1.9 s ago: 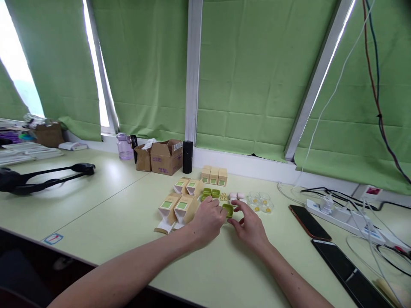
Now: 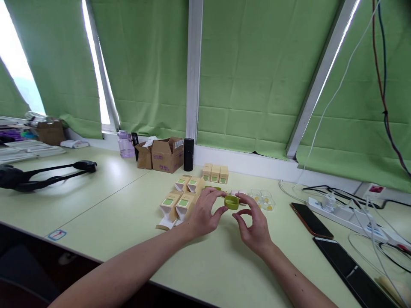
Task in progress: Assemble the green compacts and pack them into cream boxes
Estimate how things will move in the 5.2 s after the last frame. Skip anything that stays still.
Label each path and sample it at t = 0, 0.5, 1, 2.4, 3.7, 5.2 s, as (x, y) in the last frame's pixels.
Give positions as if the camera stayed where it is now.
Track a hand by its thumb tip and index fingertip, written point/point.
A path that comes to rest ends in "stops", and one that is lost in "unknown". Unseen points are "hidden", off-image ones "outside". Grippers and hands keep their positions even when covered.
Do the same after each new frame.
green compact shell: (232, 202) (231, 204) (231, 204) (220, 191) (222, 192) (228, 201)
left hand: (225, 207)/(227, 197) (226, 201)/(225, 199) (224, 199)/(225, 205) (222, 199)/(220, 184) (224, 198)/(220, 185) (231, 208)/(228, 194)
right hand: (237, 214)/(238, 197) (239, 212)/(236, 197) (234, 212)/(233, 199) (236, 214)/(229, 207) (235, 217)/(224, 217) (238, 204)/(238, 199)

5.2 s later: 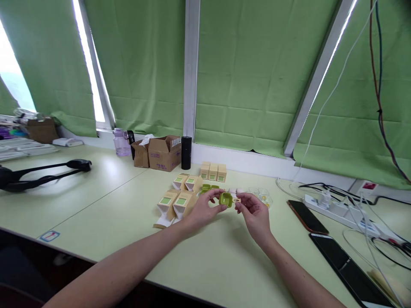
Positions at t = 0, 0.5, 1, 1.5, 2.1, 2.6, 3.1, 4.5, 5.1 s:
small cream ring stem: (236, 200) (230, 204) hidden hidden hidden hidden (227, 199) (224, 203) (225, 203)
left hand: (229, 206)/(226, 193) (231, 212)/(229, 195) (231, 216)/(230, 198) (231, 217)/(231, 199) (231, 218)/(231, 200) (232, 218)/(231, 200) (229, 211)/(227, 196) (226, 204)/(225, 209) (226, 203)/(224, 208)
right hand: (236, 202)/(236, 197) (235, 206)/(231, 203) (236, 206)/(231, 205) (236, 206)/(231, 206) (234, 207)/(230, 208) (234, 207)/(229, 209) (236, 212)/(230, 197) stops

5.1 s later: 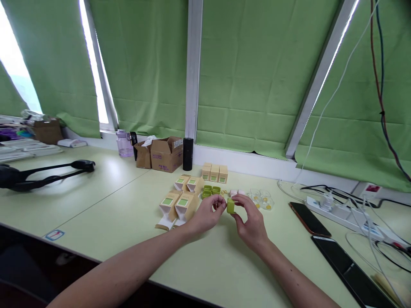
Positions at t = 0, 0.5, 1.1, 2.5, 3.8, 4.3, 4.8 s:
green compact shell: (231, 206) (231, 205) (233, 203) (230, 204) (230, 203) (234, 198) (232, 204)
left hand: (227, 204)/(226, 209) (227, 202)/(225, 207) (223, 199)/(223, 203) (227, 209)/(231, 197) (227, 209)/(230, 196) (222, 207)/(229, 192) (225, 212)/(235, 197)
right hand: (236, 212)/(232, 200) (237, 211)/(233, 199) (238, 210)/(235, 197) (236, 212)/(228, 203) (236, 211)/(227, 205) (238, 203)/(237, 197) (239, 199)/(236, 208)

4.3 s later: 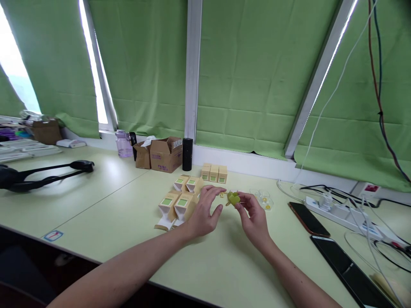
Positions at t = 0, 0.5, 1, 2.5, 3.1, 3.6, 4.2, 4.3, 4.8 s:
green compact shell: (234, 198) (232, 205) (229, 207) (220, 197) (221, 197) (221, 197) (221, 198) (222, 198) (224, 202)
white rounded compact insert: hidden hidden hidden (242, 196) (238, 200) (240, 202) (236, 199) (235, 199) (232, 203)
left hand: (222, 207)/(228, 192) (225, 212)/(235, 197) (227, 214)/(232, 200) (223, 206)/(221, 191) (223, 206)/(221, 191) (223, 206)/(221, 191) (223, 207)/(223, 191) (223, 207)/(224, 192) (224, 211)/(227, 195)
right hand: (238, 203)/(237, 197) (238, 199)/(236, 208) (237, 200)/(234, 211) (245, 196)/(240, 194) (241, 204)/(238, 195) (237, 208)/(239, 197) (237, 204)/(235, 194) (236, 203)/(235, 195) (232, 204)/(230, 201)

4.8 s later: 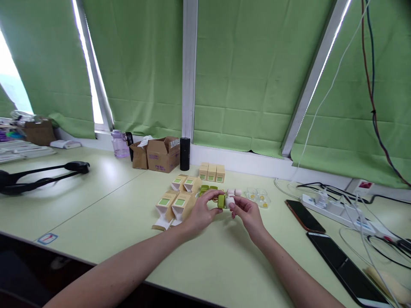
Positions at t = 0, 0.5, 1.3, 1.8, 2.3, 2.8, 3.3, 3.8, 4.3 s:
left hand: (221, 210)/(224, 194) (224, 212)/(227, 196) (225, 211)/(230, 194) (224, 211)/(227, 193) (228, 205)/(228, 192) (227, 206)/(231, 196) (228, 204)/(230, 195) (226, 201)/(227, 193) (232, 207)/(229, 190)

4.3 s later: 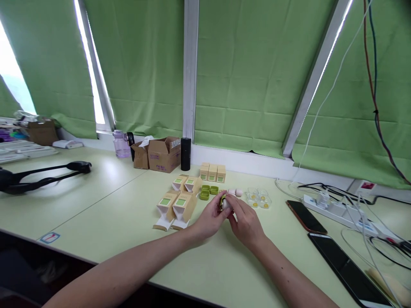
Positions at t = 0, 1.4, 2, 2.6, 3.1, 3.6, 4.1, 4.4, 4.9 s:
green compact shell: (222, 203) (223, 202) (223, 198) (230, 199) (227, 204) (225, 199) (223, 196) (220, 192) (219, 188)
small cream ring stem: hidden hidden hidden (228, 203) (226, 207) (221, 200) (217, 194) (215, 191) hidden
white rounded compact insert: (226, 204) (227, 204) (227, 201) (234, 196) hidden hidden hidden (224, 197) (222, 193)
clear plastic case with yellow spot: (253, 203) (253, 203) (253, 203) hidden hidden hidden hidden (250, 199) (239, 202)
left hand: (233, 207)/(230, 190) (231, 204)/(232, 195) (229, 202)/(229, 192) (221, 202)/(223, 190) (222, 209)/(231, 197) (227, 207)/(225, 194) (225, 201)/(223, 193) (223, 195)/(222, 192) (220, 191)/(220, 193)
right hand: (230, 209)/(224, 196) (228, 209)/(224, 196) (230, 209)/(229, 196) (236, 197)/(235, 194) (234, 199)/(229, 203) (237, 199)/(232, 208) (239, 200)/(236, 201) (258, 202)/(252, 199) (245, 203)/(241, 202)

